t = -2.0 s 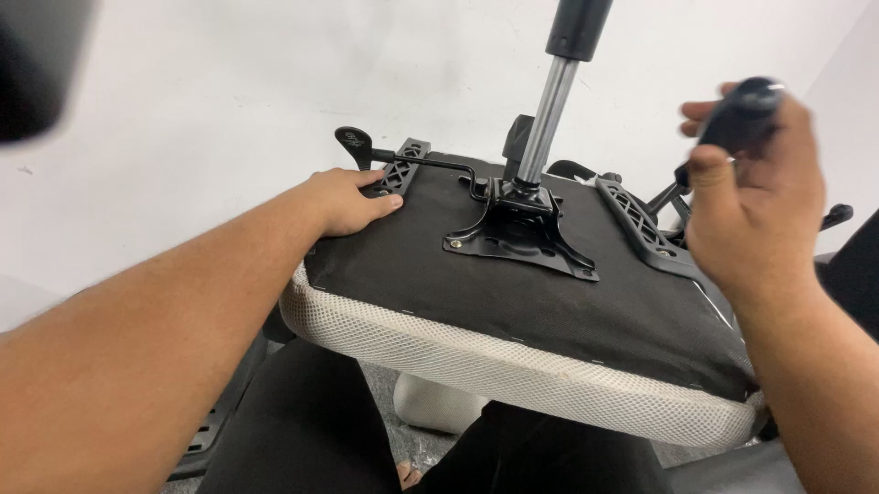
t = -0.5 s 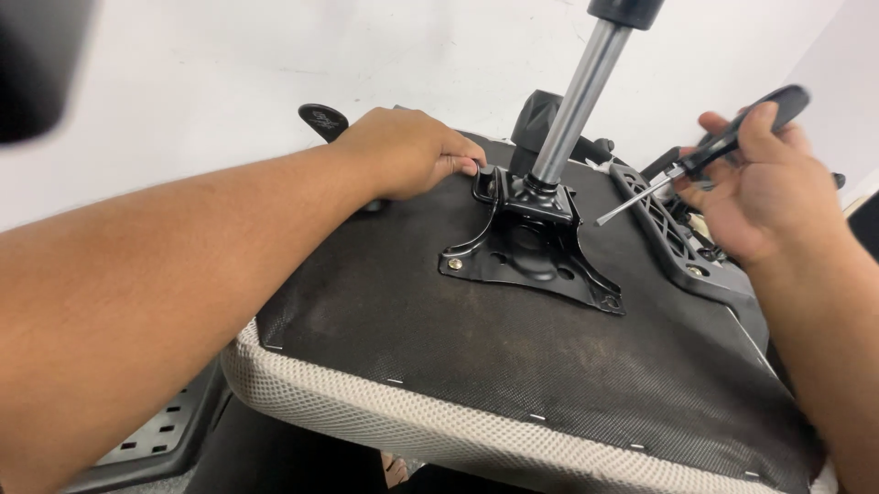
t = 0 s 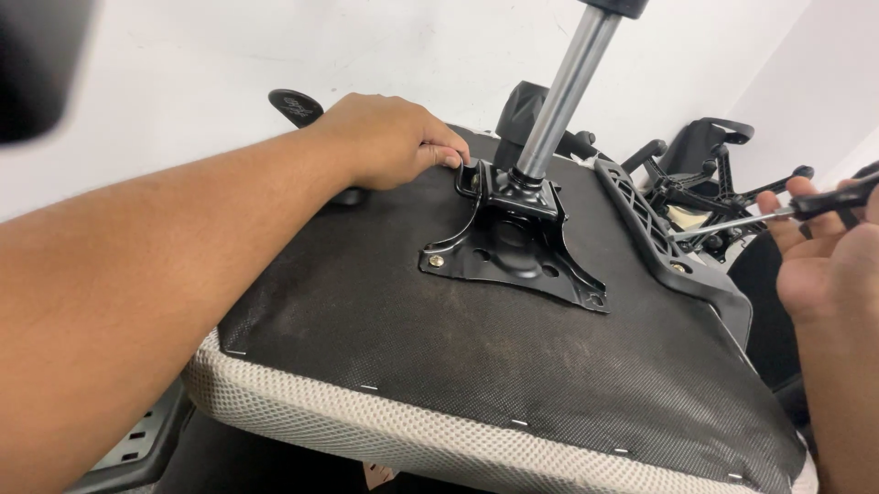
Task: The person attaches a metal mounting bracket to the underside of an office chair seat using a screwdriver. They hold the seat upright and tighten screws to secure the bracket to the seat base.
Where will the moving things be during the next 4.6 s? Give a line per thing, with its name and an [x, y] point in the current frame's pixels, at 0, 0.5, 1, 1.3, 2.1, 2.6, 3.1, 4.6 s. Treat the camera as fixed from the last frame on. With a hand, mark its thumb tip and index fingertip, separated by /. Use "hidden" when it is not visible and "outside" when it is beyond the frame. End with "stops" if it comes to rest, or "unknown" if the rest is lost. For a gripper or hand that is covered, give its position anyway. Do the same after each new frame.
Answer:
black-handled screwdriver: [803, 207] [805, 192] [802, 209] [798, 203] [785, 177] [800, 168] [792, 170] [746, 159]
right hand: [870, 198]/[841, 189] [859, 182]/[824, 173] [842, 198]/[809, 192] [843, 170]/[806, 180] [838, 135]/[801, 163] [852, 105]/[854, 86] [851, 118]/[865, 69] [773, 106]/[771, 60]

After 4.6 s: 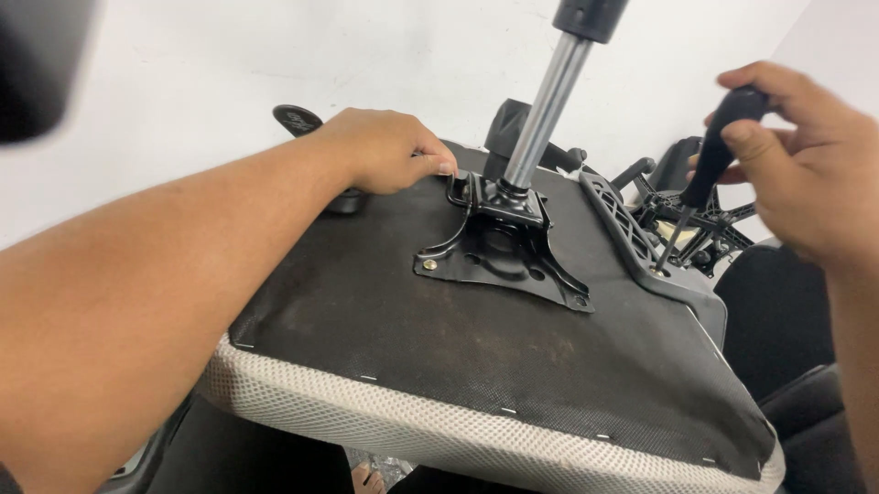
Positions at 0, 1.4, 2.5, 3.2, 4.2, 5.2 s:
black-handled screwdriver: [707, 172] [616, 132] [611, 84] hidden [857, 148] [832, 213]
office chair seat with bracket, gas lift and armrests: [490, 288] [492, 291] [494, 260] [458, 219] [493, 269] [479, 265]
left hand: [444, 166]/[447, 176] [560, 155]/[545, 143] [562, 114]/[563, 126] [559, 86]/[556, 107] [563, 97]/[550, 120] [544, 94]/[532, 118]
right hand: [728, 125]/[726, 85] [621, 136]/[606, 106] [621, 94]/[618, 58] [553, 106]/[546, 77] outside outside

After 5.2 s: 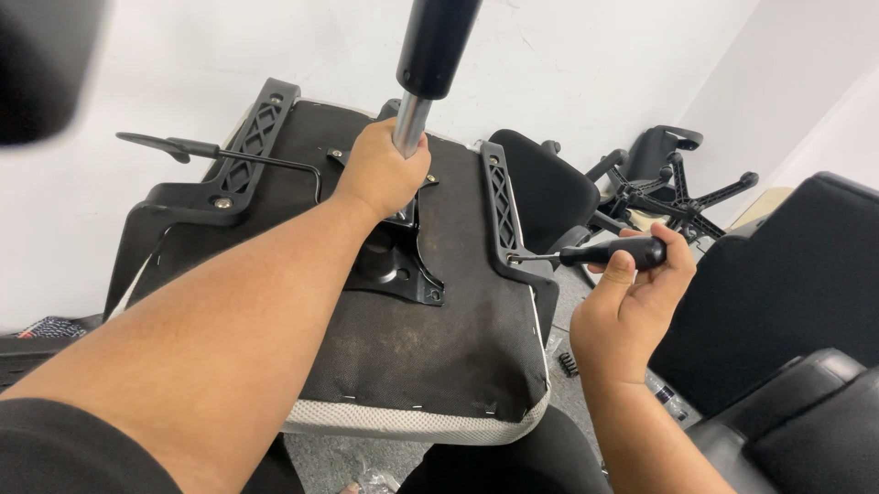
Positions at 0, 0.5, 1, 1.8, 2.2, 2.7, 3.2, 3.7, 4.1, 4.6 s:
black-handled screwdriver: [593, 254] [575, 237] [595, 245] [598, 238] [577, 204] [586, 213] [578, 209] [576, 209] [567, 209] [565, 206]
right hand: [622, 253]/[656, 230] [589, 233]/[623, 202] [619, 239]/[650, 211] [632, 226]/[651, 197] [600, 178]/[603, 157] [607, 201]/[606, 184] [598, 194]/[599, 177] [596, 196]/[597, 175] [581, 199]/[587, 176] [565, 183]/[583, 176]

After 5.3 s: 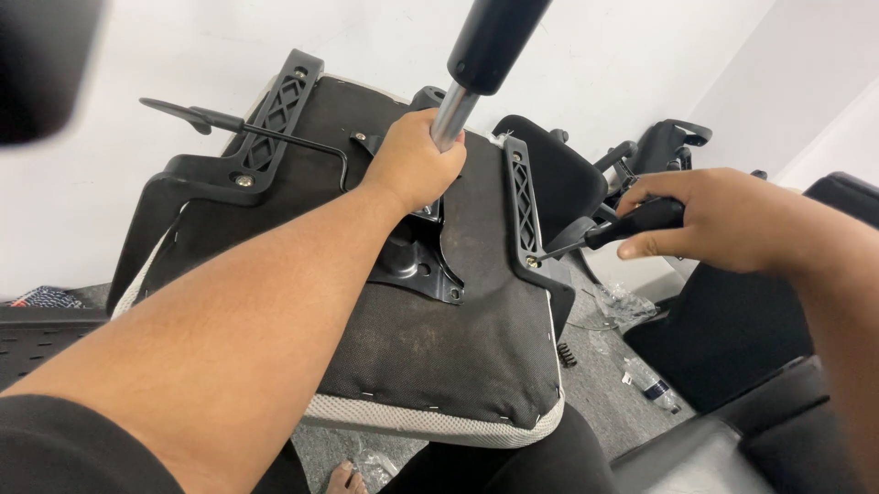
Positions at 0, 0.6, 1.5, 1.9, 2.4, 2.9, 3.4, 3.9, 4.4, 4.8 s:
right hand: [619, 246]/[625, 211] [623, 225]/[636, 221] [626, 229]/[632, 226] [615, 219]/[617, 221] [631, 222]/[631, 220] [645, 213]/[648, 208] [626, 224]/[630, 224] [621, 216]/[631, 213] [634, 218]/[645, 240] [625, 224]/[632, 218]

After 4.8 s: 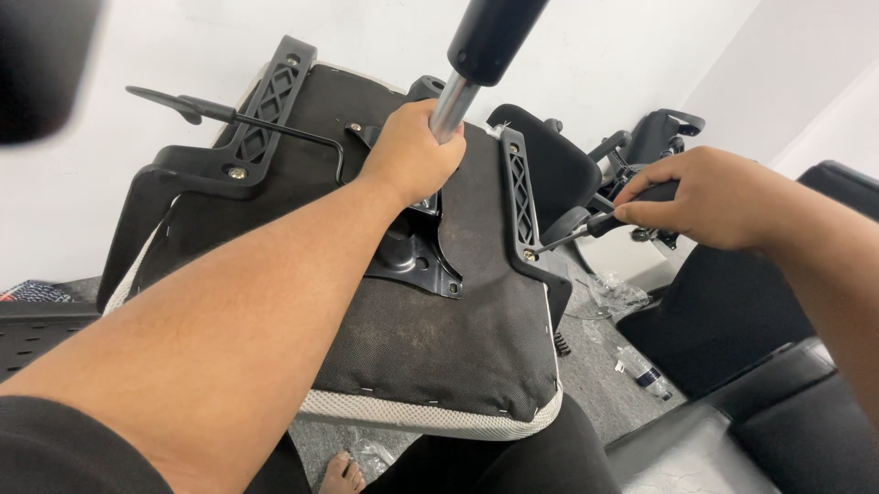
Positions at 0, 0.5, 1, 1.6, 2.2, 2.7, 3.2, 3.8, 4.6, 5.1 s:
black-handled screwdriver: [608, 221] [606, 223] [608, 223] [613, 226] [596, 214] [581, 213] [584, 213] [604, 209] [594, 212] [604, 221]
right hand: [619, 216]/[626, 210] [614, 220]/[622, 215] [627, 190]/[649, 228] [629, 198]/[646, 216] [603, 189]/[617, 176] [596, 177]/[616, 185] [601, 178]/[616, 197] [616, 188]/[626, 192] [604, 167]/[628, 206] [614, 205]/[619, 207]

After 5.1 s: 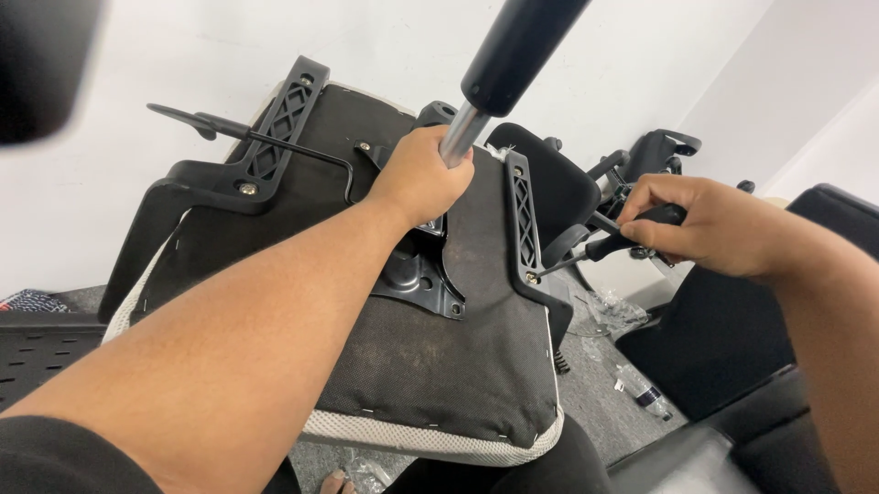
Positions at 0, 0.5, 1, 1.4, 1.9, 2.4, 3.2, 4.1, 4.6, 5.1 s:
right hand: [620, 228]/[625, 229] [628, 209]/[652, 232] [611, 208]/[634, 216] [628, 229]/[630, 218] [628, 196]/[635, 208] [629, 219]/[645, 208] [637, 194]/[659, 228] [638, 216]/[640, 208] [633, 225]/[638, 201] [635, 198]/[650, 190]

